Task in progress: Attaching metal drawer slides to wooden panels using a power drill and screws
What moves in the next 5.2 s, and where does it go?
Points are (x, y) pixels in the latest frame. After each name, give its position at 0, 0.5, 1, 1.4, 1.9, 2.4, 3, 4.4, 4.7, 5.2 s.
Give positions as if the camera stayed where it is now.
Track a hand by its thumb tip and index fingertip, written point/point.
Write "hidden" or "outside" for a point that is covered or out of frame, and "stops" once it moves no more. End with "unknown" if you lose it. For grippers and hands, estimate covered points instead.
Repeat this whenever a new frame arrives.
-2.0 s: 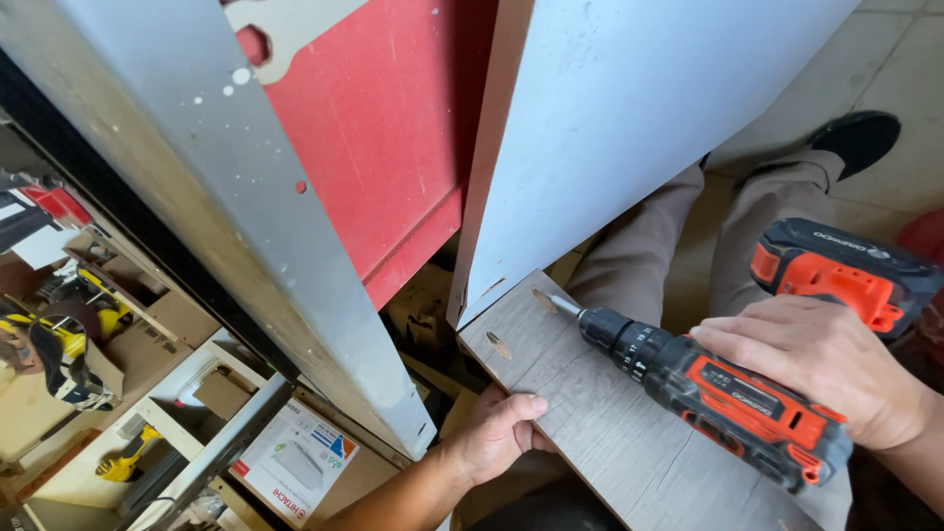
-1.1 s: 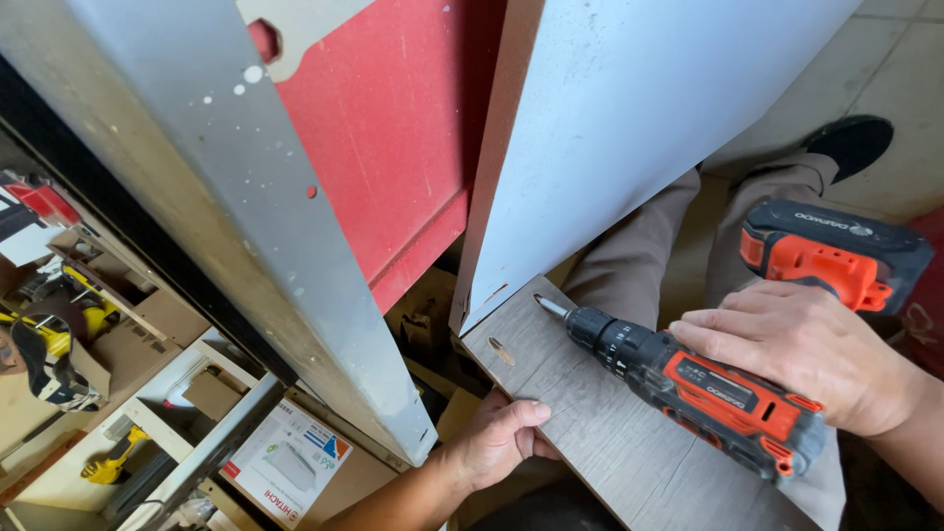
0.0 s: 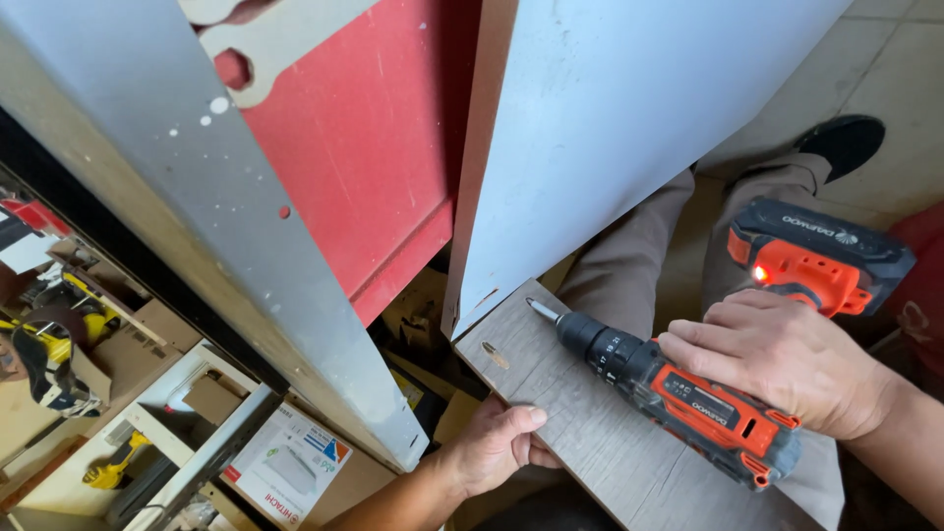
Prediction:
orange and black cordless drill: (723, 386) (716, 370) (735, 384) (755, 385) (728, 371) (733, 352) (715, 322) (743, 351) stops
grey wood-grain panel with pocket holes: (622, 435) (625, 440) (622, 441) (612, 440) (607, 436) (614, 439) (610, 436) (597, 433) (587, 434) (576, 435)
left hand: (540, 412)/(556, 391) (540, 412)/(560, 396) (533, 413)/(547, 386) (522, 414)/(543, 385) (523, 414)/(540, 383) (524, 417)/(538, 382) (521, 417)/(538, 386) (518, 417)/(531, 385) (511, 428)/(525, 391) (504, 428)/(540, 427)
right hand: (686, 353)/(666, 342) (684, 328)/(659, 323) (694, 348)/(674, 338) (721, 339)/(698, 339) (704, 315)/(683, 322) (699, 327)/(676, 320) (681, 293)/(664, 296) (692, 301)/(678, 314) stops

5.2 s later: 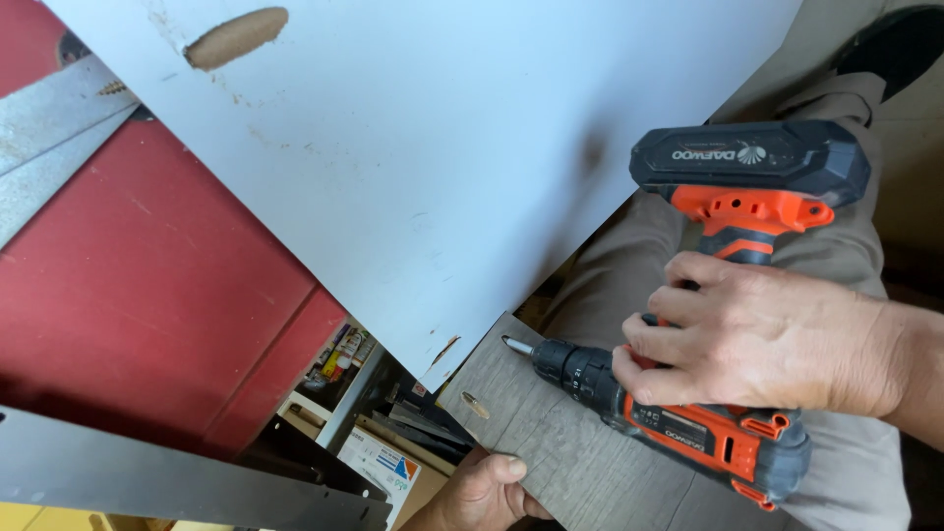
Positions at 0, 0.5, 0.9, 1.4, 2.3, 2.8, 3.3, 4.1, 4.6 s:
orange and black cordless drill: (708, 398) (695, 419) (688, 410) (710, 414) (806, 404) (917, 518) outside outside outside
grey wood-grain panel with pocket holes: (597, 465) (585, 463) (587, 458) (588, 460) (640, 456) (705, 490) (681, 475) (725, 438) (725, 438)
left hand: (516, 467)/(560, 458) (521, 460)/(557, 485) (519, 457)/(543, 417) (527, 464)/(556, 460) (559, 471)/(588, 426) (566, 457)/(581, 440) (513, 427)/(509, 425) (539, 391)/(555, 392) (226, 484)/(203, 479)
right hand: (651, 332)/(633, 353) (666, 350)/(628, 365) (654, 338)/(628, 357) (665, 352)/(648, 365) (792, 367)/(747, 329) (859, 500)/(818, 390) outside outside outside

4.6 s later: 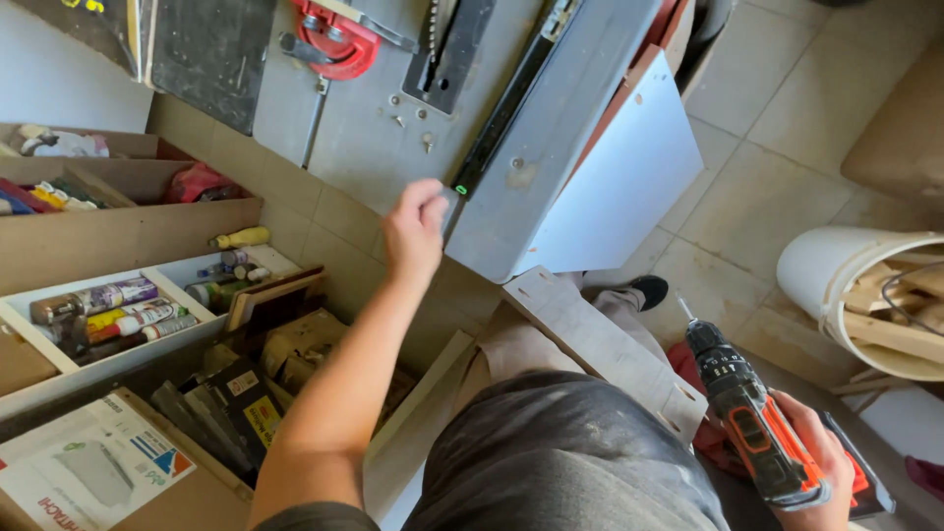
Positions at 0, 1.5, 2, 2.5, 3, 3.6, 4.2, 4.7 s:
orange and black cordless drill: (767, 442) (622, 280) (610, 306) (608, 306) (606, 309) (611, 307) (606, 308) (603, 306)
grey wood-grain panel with pocket holes: (605, 351) (589, 374) (575, 373) (579, 373) (579, 374) (582, 368) (586, 368) (575, 370)
left hand: (444, 204)/(444, 191) (635, 294)/(636, 320) (622, 318)/(616, 342) (614, 318)/(608, 343) (611, 320)/(606, 345) (616, 323)/(611, 340) (613, 320)/(611, 344) (609, 321)/(604, 338)
right hand: (745, 437)/(768, 396) (693, 418)/(691, 399) (677, 423)/(677, 400) (684, 419)/(672, 399) (686, 420)/(673, 400) (693, 415)/(679, 396) (695, 413)/(679, 394) (684, 421)/(673, 402)

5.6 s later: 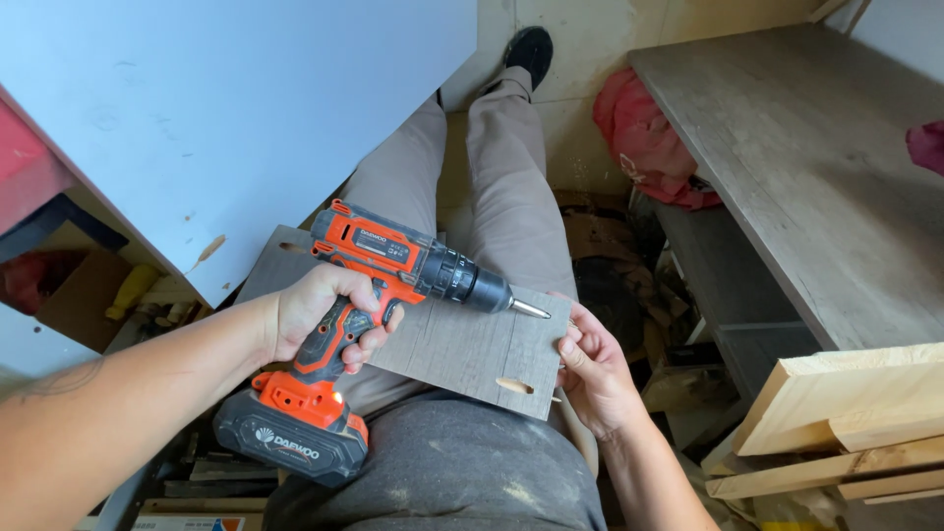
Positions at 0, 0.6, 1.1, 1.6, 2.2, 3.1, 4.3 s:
orange and black cordless drill: (360, 288) (346, 290) (313, 354) (317, 367) (313, 370) (306, 366) outside
grey wood-grain panel with pocket holes: (425, 327) (421, 327) (422, 311) (420, 312) (420, 310) (410, 314) (396, 357)
small metal screw: (556, 398) (561, 399) (555, 398) (558, 395) (535, 385) (514, 387) hidden
left hand: (372, 308)/(388, 327) (356, 315)/(389, 336) (330, 379)/(364, 404) (330, 389)/(358, 416) (325, 390)/(355, 415) (326, 388)/(348, 411) outside
right hand: (560, 341)/(547, 300) (566, 369)/(557, 358) (561, 363)/(554, 377) (562, 363)/(559, 373) (562, 360)/(555, 370) (513, 392)/(516, 392) (514, 386)/(522, 379)

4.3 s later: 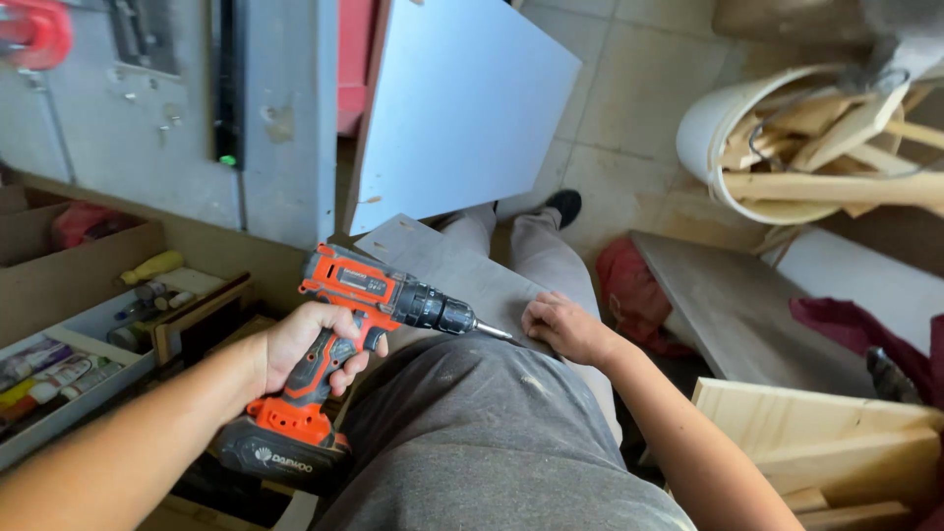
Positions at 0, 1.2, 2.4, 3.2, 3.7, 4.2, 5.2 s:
orange and black cordless drill: (347, 313) (187, 359) (158, 311) (302, 253) (446, 241) stops
grey wood-grain panel with pocket holes: (465, 280) (377, 290) (377, 290) (475, 291) (450, 322) (461, 328) (461, 334)
black metal drawer slide: hidden outside (217, 23) (609, 325) (588, 306) (598, 291) (601, 303)
left hand: (355, 333)/(384, 351) (190, 372)/(230, 365) (160, 323)/(203, 326) (299, 274)/(338, 290) (449, 258)/(454, 278) (450, 256)/(457, 275) (448, 256)/(450, 269)
right hand: (524, 332)/(530, 330) (160, 122)/(147, 121) (247, 20)/(248, 15) (611, 310)/(604, 311) (577, 304)/(570, 297) (602, 290)/(577, 303) (600, 306)/(577, 321)

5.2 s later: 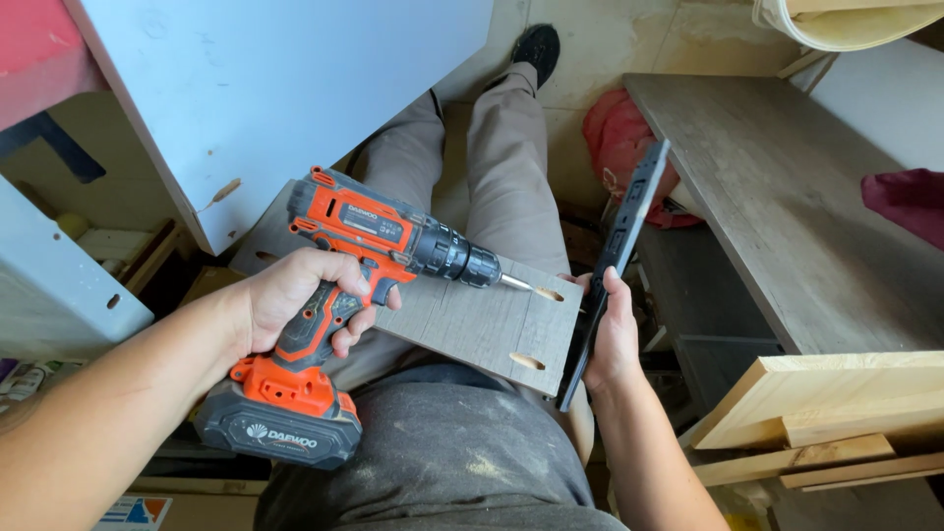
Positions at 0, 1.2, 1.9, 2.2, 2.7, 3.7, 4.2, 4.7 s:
orange and black cordless drill: (350, 265) (380, 246) stops
left hand: (366, 289)/(375, 304) (398, 266)/(419, 293) (398, 267)/(420, 292) (399, 267)/(417, 291) (398, 267)/(413, 289) (400, 267)/(412, 289) (399, 265)/(420, 293) (401, 266)/(423, 294)
right hand: (608, 266)/(578, 289) (595, 270)/(573, 289) (595, 266)/(571, 287) (597, 267)/(573, 287) (594, 266)/(572, 286) (592, 264)/(567, 283) (606, 265)/(559, 275) (611, 259)/(570, 281)

